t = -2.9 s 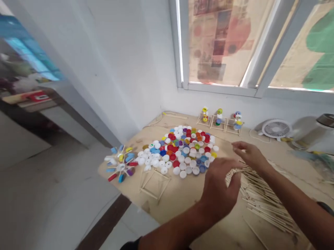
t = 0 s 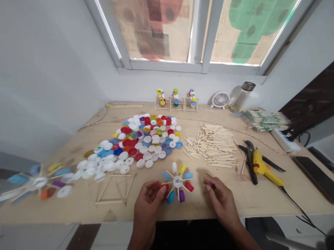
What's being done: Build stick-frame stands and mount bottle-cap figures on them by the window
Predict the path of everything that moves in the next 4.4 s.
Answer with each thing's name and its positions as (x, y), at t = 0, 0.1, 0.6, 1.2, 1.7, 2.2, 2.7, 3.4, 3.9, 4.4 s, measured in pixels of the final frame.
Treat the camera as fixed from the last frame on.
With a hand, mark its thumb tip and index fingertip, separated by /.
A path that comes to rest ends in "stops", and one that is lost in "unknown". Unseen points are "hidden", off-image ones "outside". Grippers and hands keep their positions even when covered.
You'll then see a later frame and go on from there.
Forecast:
bottle-cap wheel with red caps: (178, 182) (179, 180) (187, 182) (180, 193) (191, 190) (195, 190) (210, 186) (181, 187) (173, 194) (173, 196)
wooden stick-frame stand: (115, 189) (115, 189) (115, 189) (115, 189) (115, 189) (143, 187) (173, 185) stops
left hand: (166, 187)/(158, 184) (167, 186)/(159, 183) (175, 192)/(165, 186) (183, 209)/(177, 196) (94, 204)/(79, 197) unknown
right hand: (207, 186)/(203, 181) (213, 185)/(208, 181) (198, 193)/(193, 186) (194, 192)/(191, 194) (201, 189)/(198, 192) (202, 191)/(198, 191) (218, 191)/(217, 186) (193, 188)/(190, 188) (190, 197)/(184, 193) (190, 196)/(186, 198)

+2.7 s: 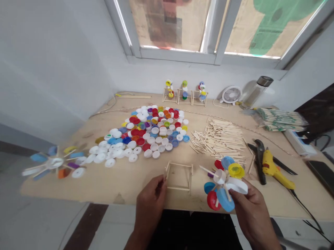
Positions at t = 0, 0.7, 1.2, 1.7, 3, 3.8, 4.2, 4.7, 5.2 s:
bottle-cap wheel with red caps: (222, 182) (195, 181) (189, 187) (190, 189) (186, 175) stops
left hand: (166, 183)/(167, 179) (159, 182)/(158, 171) (163, 184)/(163, 181) (167, 185)/(167, 183) (169, 174)/(169, 169) (170, 172)/(169, 169) (169, 172)/(168, 169) (170, 173)/(168, 167) (172, 173)/(171, 170)
right hand: (226, 188)/(225, 183) (202, 182)/(198, 182) (198, 191)/(192, 186) (198, 189)/(194, 191) (195, 174)/(191, 174) stops

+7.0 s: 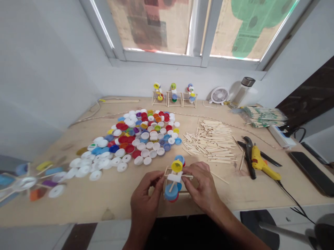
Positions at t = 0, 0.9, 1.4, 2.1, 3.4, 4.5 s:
bottle-cap wheel with red caps: (174, 178) (175, 177) (175, 178) (174, 177) (174, 173) (201, 112)
wooden stick-frame stand: (177, 183) (177, 183) (181, 184) (181, 184) (186, 179) (210, 115)
left hand: (165, 180)/(164, 176) (162, 183)/(159, 173) (163, 181)/(163, 173) (163, 181)/(160, 172) (170, 187)/(169, 183) (197, 119)/(197, 120)
right hand: (184, 178)/(180, 173) (194, 183)/(192, 175) (193, 179)/(192, 176) (195, 181)/(192, 175) (196, 187)/(196, 193) (216, 126)/(215, 129)

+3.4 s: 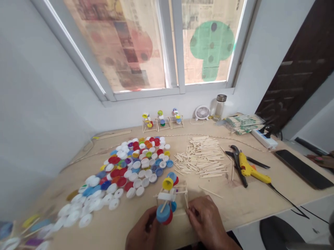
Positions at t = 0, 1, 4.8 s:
bottle-cap wheel with red caps: (167, 198) (188, 127) (188, 114)
wooden stick-frame stand: (175, 201) (190, 134) hidden
left hand: (162, 214)/(162, 210) (180, 138)/(181, 139) unknown
right hand: (189, 208)/(190, 215) (200, 141)/(200, 144) unknown

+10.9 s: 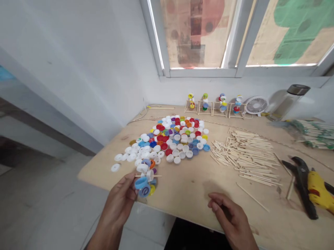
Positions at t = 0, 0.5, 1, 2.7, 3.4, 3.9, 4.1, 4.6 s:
bottle-cap wheel with an orange cap: (146, 177) (144, 173) stops
white bottle cap with a hole: (115, 167) (115, 167) (115, 167) (105, 171) (154, 182) (185, 190) (185, 190) (181, 191)
white bottle cap with a hole: (118, 158) (118, 158) (118, 158) (102, 167) (191, 179) stops
left hand: (140, 175)/(139, 176) (136, 172)/(137, 168) (139, 178)/(137, 170) (108, 171)/(110, 165) (187, 182)/(190, 173) (188, 196)/(188, 181) (188, 194)/(188, 180) (184, 195)/(181, 178)
right hand: (212, 205)/(207, 197) (210, 207)/(205, 201) (210, 208)/(205, 202) (209, 210)/(204, 205) (210, 209)/(204, 205) (214, 207)/(207, 203) (214, 199)/(207, 194) (192, 187)/(188, 178)

